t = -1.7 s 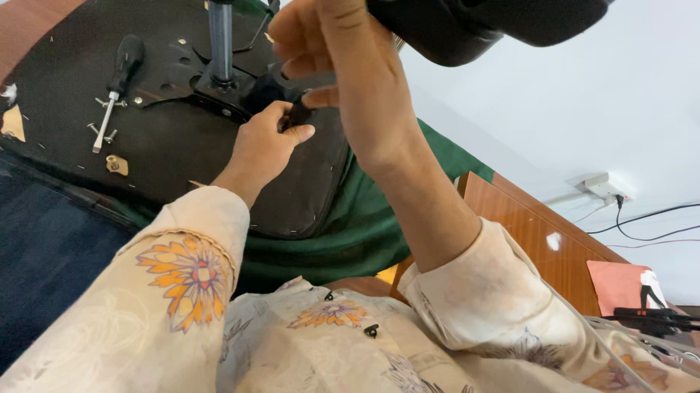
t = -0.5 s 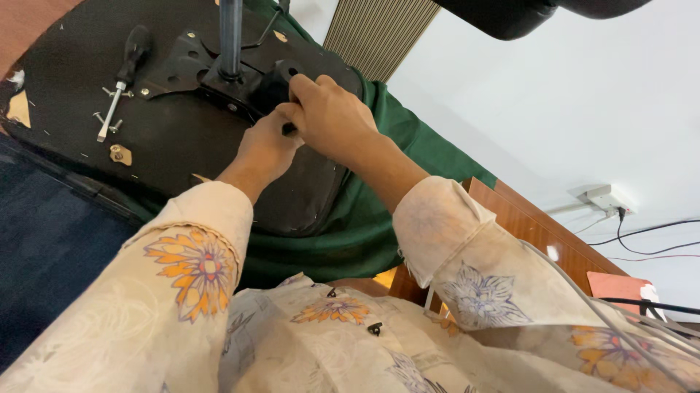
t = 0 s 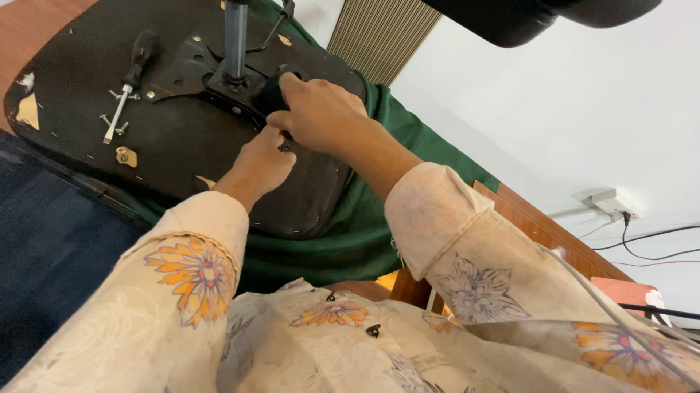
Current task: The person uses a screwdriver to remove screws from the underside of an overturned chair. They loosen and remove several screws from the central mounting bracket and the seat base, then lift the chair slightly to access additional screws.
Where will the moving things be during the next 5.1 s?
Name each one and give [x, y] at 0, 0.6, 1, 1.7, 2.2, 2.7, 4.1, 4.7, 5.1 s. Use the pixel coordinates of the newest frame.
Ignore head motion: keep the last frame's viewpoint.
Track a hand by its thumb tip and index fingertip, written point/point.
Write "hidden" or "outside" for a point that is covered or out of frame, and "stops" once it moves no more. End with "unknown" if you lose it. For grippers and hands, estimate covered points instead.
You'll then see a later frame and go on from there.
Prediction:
black-handled screwdriver: [288, 131] [293, 121] [298, 121] [307, 119] [310, 117] [311, 116] [301, 113] stops
left hand: [290, 155]/[285, 130] [252, 192]/[259, 176] [255, 191]/[262, 178] [286, 160]/[282, 123] [288, 171]/[293, 135] [279, 170]/[292, 137] [277, 170]/[290, 136] stops
right hand: [278, 124]/[294, 103] [302, 113]/[300, 88] [297, 112]/[306, 95] [318, 120]/[319, 93] [316, 111]/[329, 94] [322, 114]/[327, 92] [305, 105]/[311, 82] [310, 105]/[308, 87] [310, 105]/[310, 79]

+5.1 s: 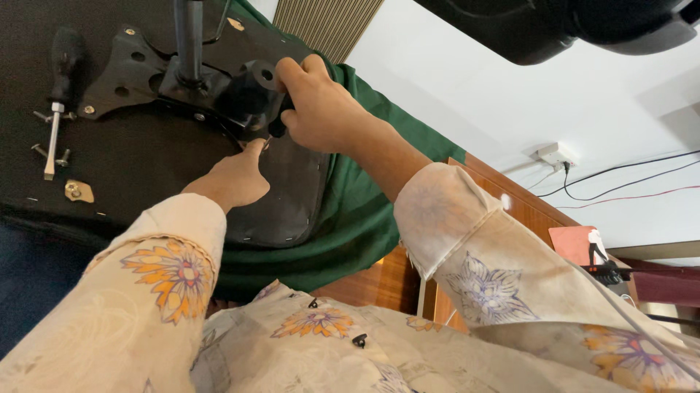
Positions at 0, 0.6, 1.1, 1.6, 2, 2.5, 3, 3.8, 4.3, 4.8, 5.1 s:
black-handled screwdriver: [279, 124] [277, 123] [275, 125] [270, 127] [266, 130] [264, 129] [258, 130] [256, 119] [259, 119] [253, 127] [258, 125]
left hand: [251, 187]/[259, 139] [251, 187]/[255, 137] [248, 208]/[257, 165] [244, 210]/[254, 178] [241, 209]/[248, 182] [284, 134]/[260, 115] [275, 129]/[260, 116] [269, 128]/[260, 111] [275, 126]/[259, 112] [266, 131]/[261, 114] [275, 132]/[257, 115]
right hand: [286, 116]/[285, 86] [289, 118]/[278, 94] [286, 118]/[273, 92] [286, 122]/[271, 95] [270, 122]/[272, 96] [261, 117]/[276, 96] [249, 113]/[265, 100] [261, 133]/[249, 109] [269, 131]/[258, 105] [248, 118]/[259, 97] [262, 121]/[258, 98]

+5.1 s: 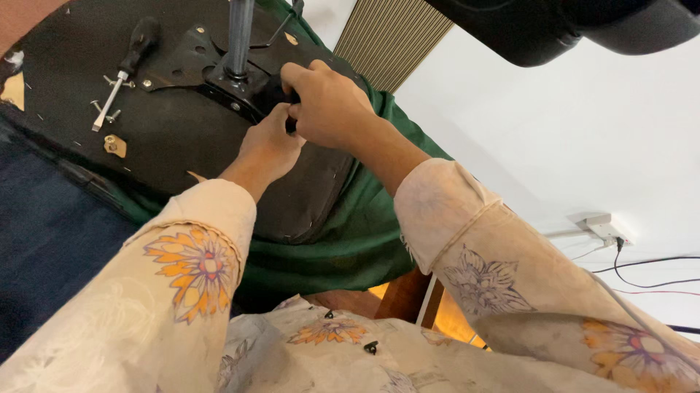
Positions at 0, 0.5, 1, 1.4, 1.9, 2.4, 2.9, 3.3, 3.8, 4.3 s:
left hand: [305, 131]/[293, 117] [281, 267]/[286, 273] [309, 325]/[286, 315] [311, 320]/[300, 313] [316, 333]/[307, 328] [319, 318]/[307, 317] [320, 332]/[307, 329] [308, 335]/[306, 326] [311, 315]/[298, 314] [288, 209]/[281, 198]
right hand: [296, 114]/[296, 95] [308, 111]/[307, 85] [294, 115]/[302, 93] [300, 112]/[308, 89] [297, 115]/[296, 90] [291, 117]/[289, 92] [279, 107]/[294, 96] [293, 108]/[306, 90] [299, 111]/[305, 84] [292, 112]/[305, 96]

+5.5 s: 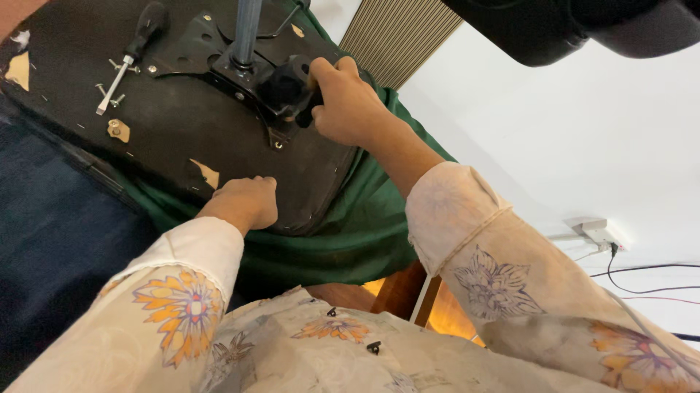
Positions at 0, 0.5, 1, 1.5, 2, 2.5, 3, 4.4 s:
left hand: [256, 205]/[262, 186] [251, 206]/[260, 189] [258, 203]/[265, 191] [259, 199]/[267, 183] [259, 202]/[265, 187] [295, 160]/[286, 140] [293, 161]/[287, 125] [268, 197]/[282, 173]
right hand: [317, 112]/[314, 84] [316, 112]/[313, 87] [297, 110]/[294, 86] [311, 111]/[294, 85] [305, 113]/[288, 88] [304, 110]/[297, 86] [312, 113]/[307, 86] [316, 107]/[309, 82]

